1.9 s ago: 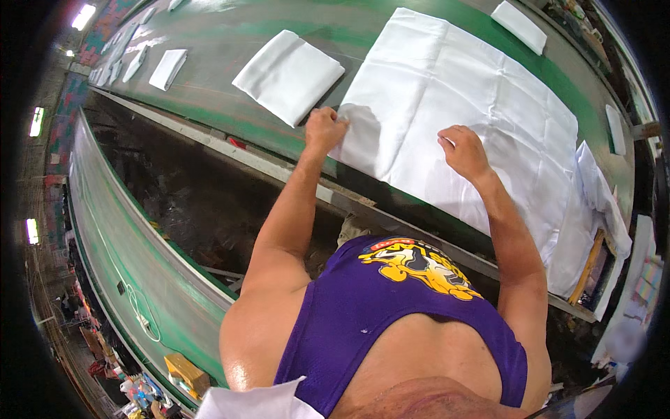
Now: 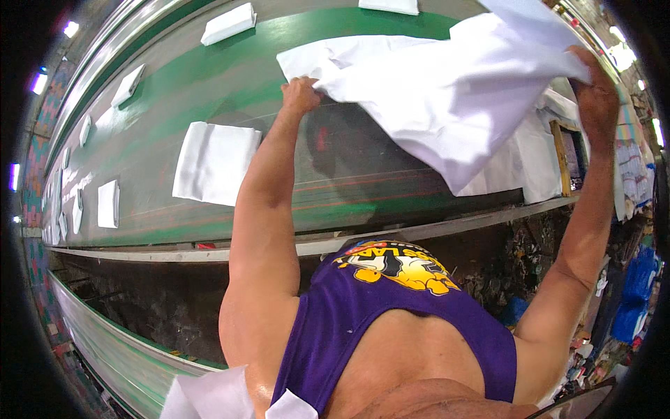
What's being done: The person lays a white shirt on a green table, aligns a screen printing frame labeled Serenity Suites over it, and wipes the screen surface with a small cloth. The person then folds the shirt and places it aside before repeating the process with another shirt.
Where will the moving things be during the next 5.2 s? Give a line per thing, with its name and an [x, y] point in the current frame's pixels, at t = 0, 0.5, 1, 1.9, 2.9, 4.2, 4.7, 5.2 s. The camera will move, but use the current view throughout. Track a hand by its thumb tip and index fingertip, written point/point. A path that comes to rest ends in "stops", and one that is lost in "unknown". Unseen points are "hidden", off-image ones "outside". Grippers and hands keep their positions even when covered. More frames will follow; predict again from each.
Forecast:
large white cloth: [461, 89] [345, 72] [351, 124] [374, 139] [335, 123] [352, 132] [355, 125] [348, 117]
left hand: [321, 97]/[316, 80] [44, 162]/[44, 163] outside [342, 195]/[342, 183] [234, 193]/[240, 200] [257, 196]/[263, 195] [269, 193]/[265, 192] [206, 185]/[205, 185]

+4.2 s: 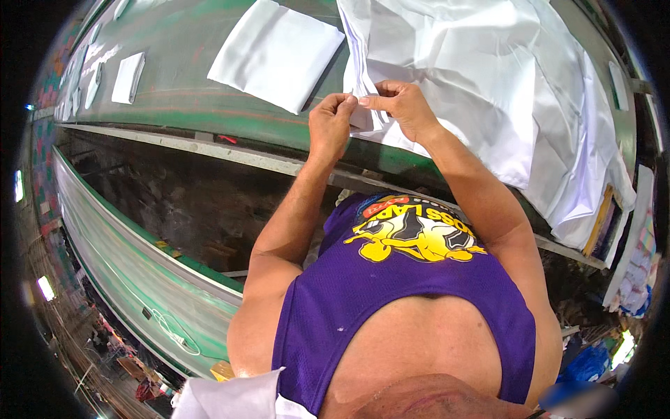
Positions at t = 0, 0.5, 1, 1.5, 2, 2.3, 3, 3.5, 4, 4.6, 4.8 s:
large white cloth: [471, 84] [476, 78] [472, 65] [471, 81] [446, 72] [434, 66] [441, 66] [441, 45] [468, 74] [447, 41] [431, 14]
left hand: [350, 98]/[353, 100] [366, 101]/[359, 98] [282, 62]/[279, 62] [200, 67]/[196, 65] [340, 43]/[343, 50] [362, 14]/[381, 21] outside [264, 2]/outside [238, 23]/[252, 19] [365, 27]/[362, 28] [396, 66]/[396, 51]
right hand: [363, 97]/[362, 94] [370, 94]/[366, 96] [521, 70]/[521, 65] [598, 195]/[599, 196] [582, 155]/[586, 155] [509, 78]/[491, 81] [516, 71]/[506, 62] [566, 73]/[560, 65] [581, 138]/[574, 131] [489, 80]/[484, 87] [452, 55]/[443, 60]

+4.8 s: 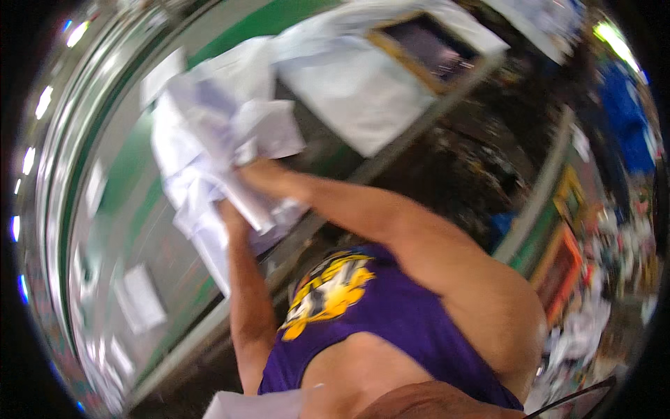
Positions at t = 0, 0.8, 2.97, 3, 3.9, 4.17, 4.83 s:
large white cloth: [220, 147] hidden [219, 179] [222, 184] [230, 180] [235, 188] [243, 174]
left hand: [251, 192]/[243, 183] [55, 140]/[56, 134] [168, 273]/[173, 270] [169, 277]/[175, 274] [177, 278]/[179, 279] [184, 287]/[185, 288] [178, 297]/[180, 298]
right hand: [241, 166]/[250, 168] outside [321, 121]/[325, 126] [321, 126]/[323, 130] [366, 90]/[374, 84] [371, 89]/[367, 84] [363, 102]/[361, 98]

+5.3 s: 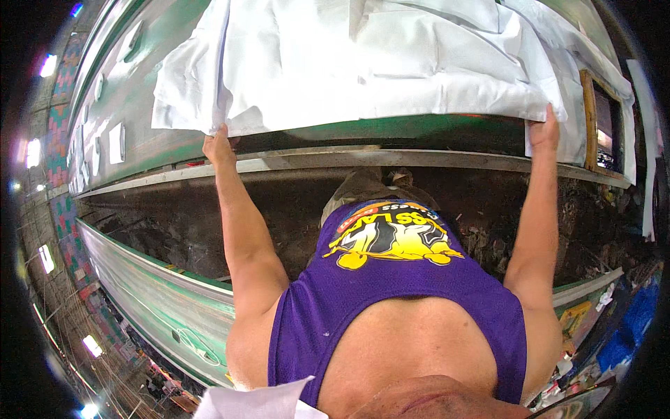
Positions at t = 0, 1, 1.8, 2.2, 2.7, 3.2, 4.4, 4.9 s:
large white cloth: [361, 63] [369, 21] [364, 91] [366, 96] [372, 90] [363, 73] [361, 77] [343, 78]
left hand: [224, 123]/[221, 124] [200, 77]/[200, 69] [253, 124]/[250, 118] [261, 142]/[256, 136] [266, 146]/[262, 140] [261, 154]/[259, 149] [352, 93]/[330, 61] [378, 73]/[361, 39]
right hand: [546, 102]/[541, 96] [550, 50]/[552, 41] [498, 128]/[504, 117] [500, 139]/[508, 131] [502, 142]/[507, 136] [506, 150]/[512, 140] [405, 49]/[415, 23] [391, 94]/[408, 61]

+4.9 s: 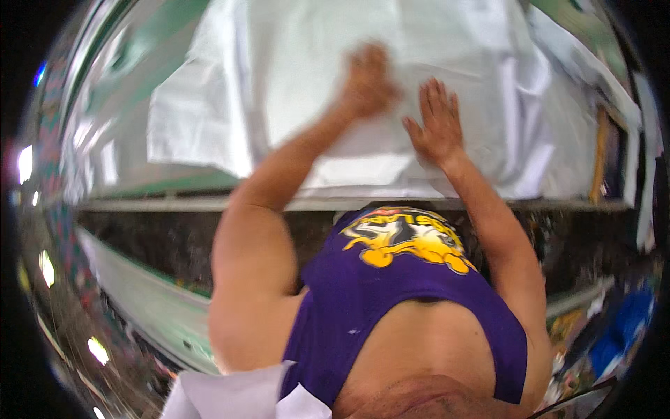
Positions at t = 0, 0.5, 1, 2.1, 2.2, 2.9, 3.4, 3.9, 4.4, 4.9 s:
large white cloth: [361, 94] [344, 76] [313, 60] [311, 67] [303, 70] [303, 70] [303, 70] [312, 71] [288, 58] [288, 58]
wooden screen printing frame: [610, 157] [610, 157] [610, 157] [610, 157] [610, 157] [610, 157] [610, 157] [610, 157] [610, 157] [576, 144]
left hand: [399, 91]/[382, 51] [329, 126]/[306, 100] [165, 116]/[170, 117] [154, 147]/[139, 150] [169, 132]/[152, 130] [331, 109]/[318, 67] [338, 161]/[334, 109] [368, 183]/[389, 143] [377, 160]/[383, 136] [542, 160]/[530, 152]
right hand: [412, 115]/[432, 82] [343, 128]/[349, 89] [294, 105]/[295, 73] [262, 107]/[271, 76] [258, 109]/[264, 77] [379, 133]/[396, 91] [514, 149]/[533, 147] [536, 144]/[555, 149] [593, 173]/[593, 174] [601, 163]/[598, 158]

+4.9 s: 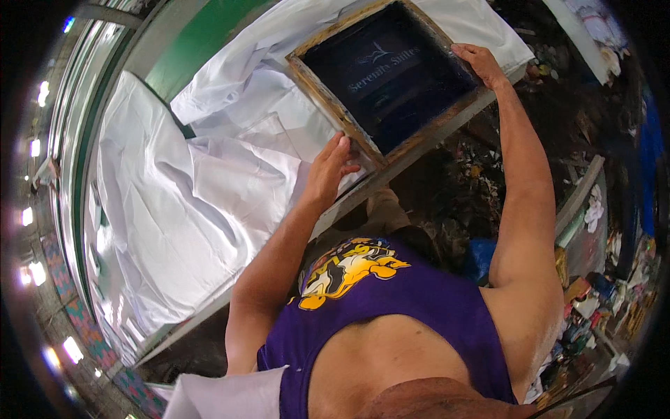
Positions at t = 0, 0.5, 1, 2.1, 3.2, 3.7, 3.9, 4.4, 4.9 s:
large white cloth: [183, 209] [183, 209] [183, 209] [183, 209] [183, 209] [220, 181] [201, 183] [185, 211] [212, 180]
wooden screen printing frame: [383, 78] [353, 63] [171, 229] [221, 221] [270, 169] [292, 155] stops
left hand: [342, 139]/[349, 133] [305, 153]/[306, 126] [100, 260]/[104, 243] [203, 273]/[199, 260] [179, 286]/[188, 285] [174, 292]/[169, 290] [166, 294]/[157, 291] [120, 270]/[126, 269] [156, 154]/[165, 149]
right hand: [453, 50]/[456, 46] [481, 30]/[475, 19] [164, 124]/[157, 112] [262, 194]/[270, 173] [302, 145]/[301, 138] [223, 227]/[234, 226] [195, 280]/[194, 270] [165, 300]/[160, 291] [172, 316]/[162, 310]

